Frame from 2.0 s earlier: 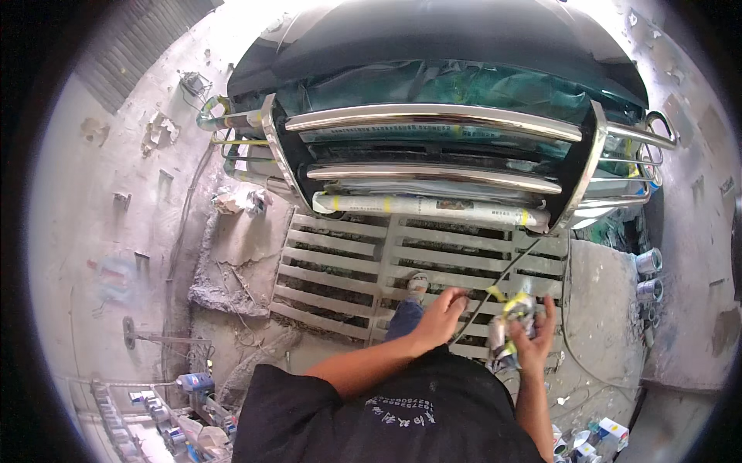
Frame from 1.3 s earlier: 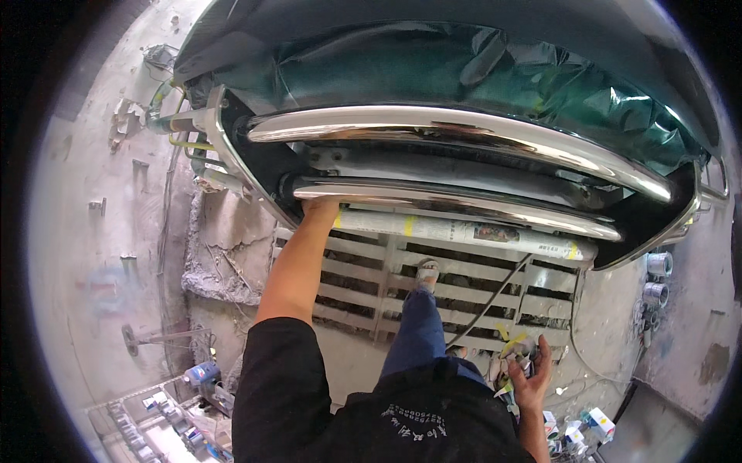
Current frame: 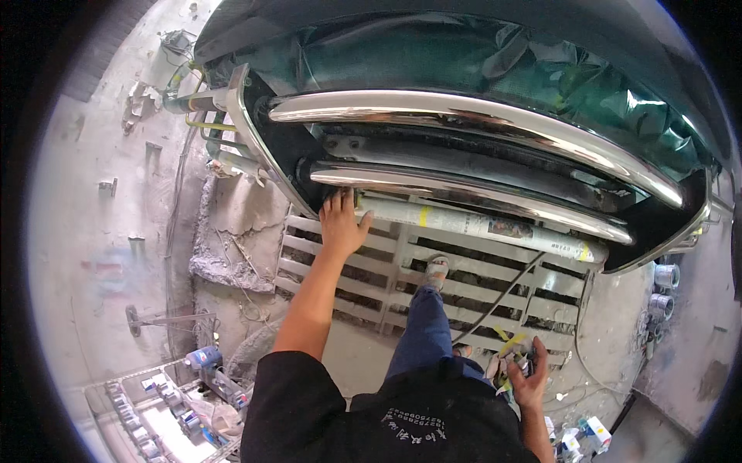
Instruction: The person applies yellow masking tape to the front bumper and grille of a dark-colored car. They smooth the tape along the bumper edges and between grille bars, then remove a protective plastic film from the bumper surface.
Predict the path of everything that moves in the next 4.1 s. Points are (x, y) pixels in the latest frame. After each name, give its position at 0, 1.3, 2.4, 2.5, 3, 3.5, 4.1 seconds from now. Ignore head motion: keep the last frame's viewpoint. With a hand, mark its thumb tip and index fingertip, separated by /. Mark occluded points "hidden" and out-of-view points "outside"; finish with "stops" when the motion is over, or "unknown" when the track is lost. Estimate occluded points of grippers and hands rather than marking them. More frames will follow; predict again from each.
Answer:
crumpled wad of masking paper and yellow tape: (510, 361) (514, 363) (501, 356) (501, 366) (488, 384) (496, 391) (498, 386)
small scrap of paper with yellow tape: (355, 201) (360, 222) (420, 270) (437, 310) hidden hidden hidden
left hand: (362, 207)/(354, 196) (347, 213)/(355, 210) (428, 290)/(427, 281) (426, 313)/(428, 303) (494, 353)/(511, 359) (451, 285)/(454, 283) (447, 243)/(445, 242)
right hand: (512, 365)/(534, 340) (514, 367)/(535, 343) (499, 362)/(523, 341) (498, 372)/(523, 350) (483, 397)/(526, 356) (494, 392)/(522, 361) (496, 391)/(520, 369)

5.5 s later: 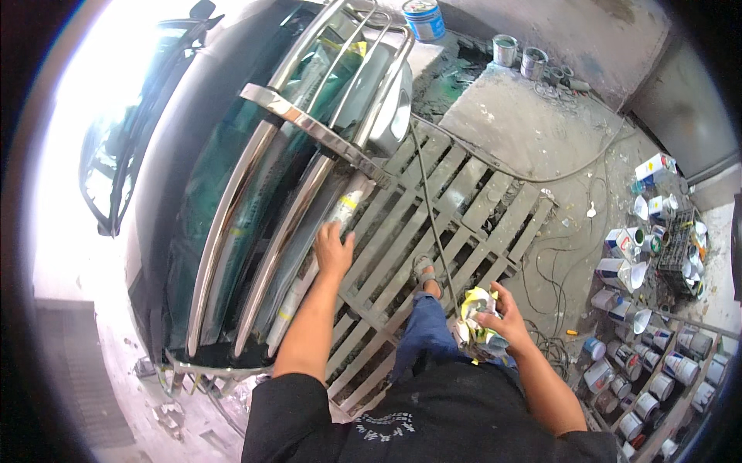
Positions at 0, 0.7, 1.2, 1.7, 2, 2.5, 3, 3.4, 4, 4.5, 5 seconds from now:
crumpled wad of masking paper and yellow tape: (480, 321) (472, 308) (465, 307) (465, 310) (465, 312) (473, 313) stops
newspaper masking sheet with yellow tape: (311, 266) (311, 266) (311, 266) (311, 266) (311, 266) (311, 266) (311, 266) (352, 209) (347, 204) (348, 208) (311, 265)
left hand: (353, 236)/(340, 222) (339, 200)/(342, 202) (340, 201)/(343, 202) (349, 203)/(342, 199) (347, 202)/(344, 201) (342, 204)/(340, 198) (344, 205)/(341, 198) (343, 204)/(340, 203) (354, 216)/(350, 217) (350, 209)/(343, 203) (347, 208)/(345, 205)
right hand: (479, 318)/(493, 285) (472, 306)/(486, 283) (466, 306)/(480, 282) (466, 309)/(480, 285) (465, 311)/(478, 288) (473, 312)/(486, 289) stops

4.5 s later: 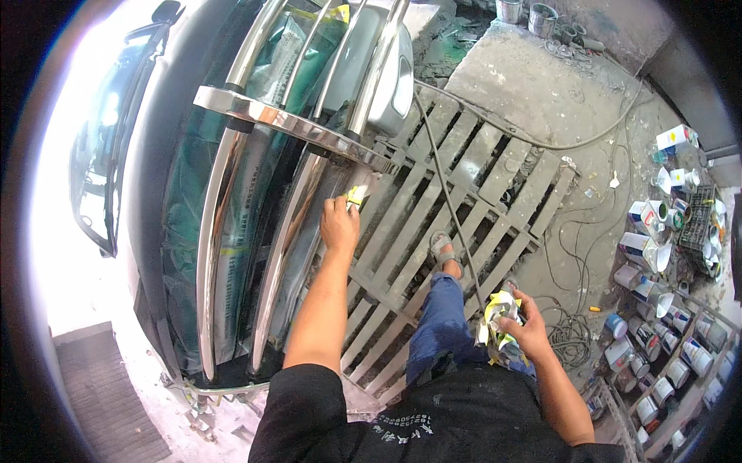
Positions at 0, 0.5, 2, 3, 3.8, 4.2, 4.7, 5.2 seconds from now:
crumpled wad of masking paper and yellow tape: (501, 323) (501, 323) (503, 313) (481, 314) (474, 336) (488, 322) (496, 321) (484, 321)
newspaper masking sheet with yellow tape: (351, 203) (323, 271) (324, 260) (327, 268) (327, 268) (333, 255) (333, 241) (309, 272)
left hand: (354, 206)/(345, 201) (350, 205)/(348, 202) (363, 203)/(368, 198) (464, 308)/(478, 307) (389, 316)/(385, 312) (314, 285)/(309, 279) (298, 272)/(298, 272) (328, 247)/(324, 247)
right hand: (502, 321)/(514, 295) (504, 321)/(516, 294) (506, 315)/(516, 288) (478, 321)/(484, 279) (471, 335)/(471, 292) (483, 316)/(488, 275) (490, 316)/(496, 275) (480, 319)/(485, 282)

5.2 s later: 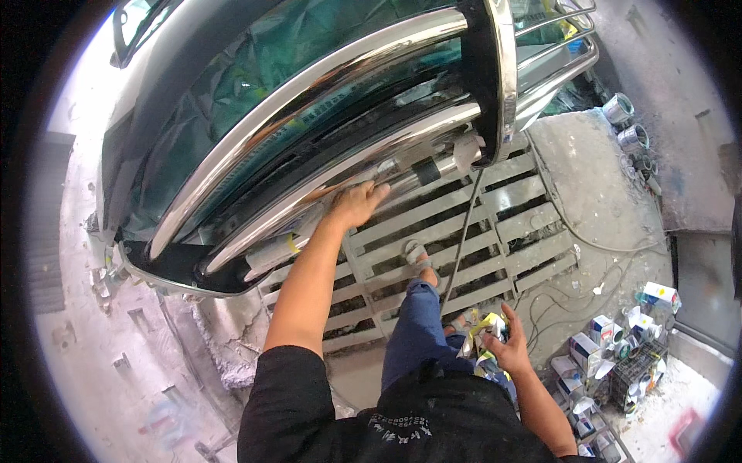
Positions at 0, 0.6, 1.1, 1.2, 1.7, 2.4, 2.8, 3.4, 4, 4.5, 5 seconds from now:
crumpled wad of masking paper and yellow tape: (487, 341) (484, 350) (499, 359) (502, 358) (496, 351) (500, 351) (491, 352) (507, 356) (498, 355) (496, 345) (501, 340)
newspaper masking sheet with yellow tape: (342, 199) (327, 215) (317, 222) (313, 222) (318, 226) (317, 228) (278, 252) (303, 260) (303, 260) (303, 260) (343, 249)
left hand: (386, 188)/(368, 184) (379, 214)/(375, 203) (326, 223)/(335, 203) (326, 221)/(333, 201) (334, 220)/(334, 207) (326, 200)/(328, 190) (353, 216)/(358, 205) (484, 302)/(489, 301) (496, 309)/(492, 303) (348, 264)/(319, 266) (317, 233)/(317, 234)
right hand: (487, 338)/(504, 308) (487, 345)/(506, 319) (499, 359)/(515, 330) (498, 358)/(515, 330) (494, 351)/(508, 322) (497, 351)/(509, 328) (492, 351)/(502, 326) (505, 355)/(524, 324) (494, 355)/(513, 319) (496, 345)/(510, 310) (498, 344)/(511, 311)

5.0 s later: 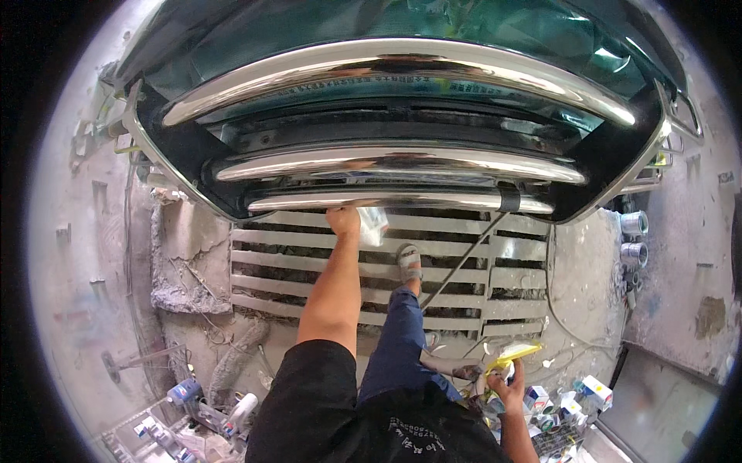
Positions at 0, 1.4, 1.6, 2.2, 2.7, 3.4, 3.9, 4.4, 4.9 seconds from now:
crumpled wad of masking paper and yellow tape: (493, 376) (510, 310) (498, 311) (439, 334) (332, 322) (246, 304) (182, 275) (153, 192) (153, 192)
left hand: (348, 195)/(346, 195) (544, 399)/(553, 384) (536, 411)/(546, 393) (437, 432)/(448, 397) (226, 391)/(238, 372) (154, 322)/(156, 304) (118, 274)/(122, 273) (91, 208)/(87, 226) (134, 175)/(137, 173)
right hand: (491, 379)/(509, 353) (565, 426)/(607, 409) (592, 431)/(615, 413) (443, 441)/(495, 400) (218, 370)/(230, 334) (133, 300)/(142, 275) (163, 246)/(178, 240) (195, 254)/(212, 249) (196, 274)/(215, 272)

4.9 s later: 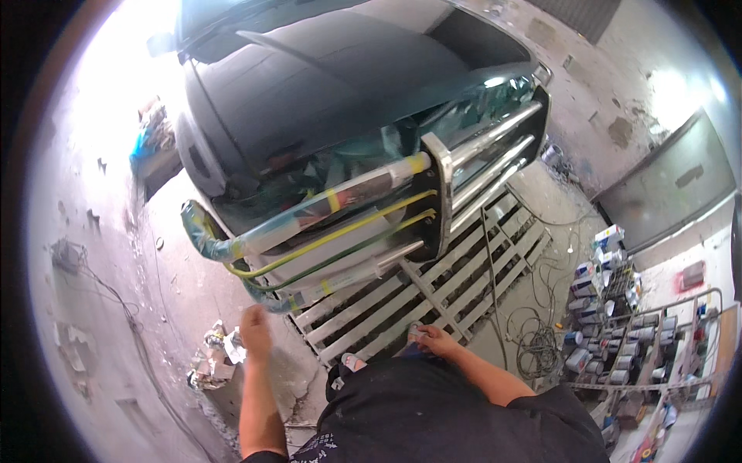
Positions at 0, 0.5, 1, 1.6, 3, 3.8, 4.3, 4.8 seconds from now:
left hand: (260, 313)/(261, 310) (420, 206)/(416, 198) (411, 204)/(409, 199) (408, 199)/(405, 192) (401, 204)/(399, 201) (400, 202)/(402, 193) (415, 205)/(412, 194) (415, 203)/(416, 199)
right hand: (417, 336)/(418, 330) (461, 324)/(457, 319) (471, 315)/(467, 311) (458, 324)/(457, 320) (461, 323)/(460, 319) (464, 327)/(463, 322) stops

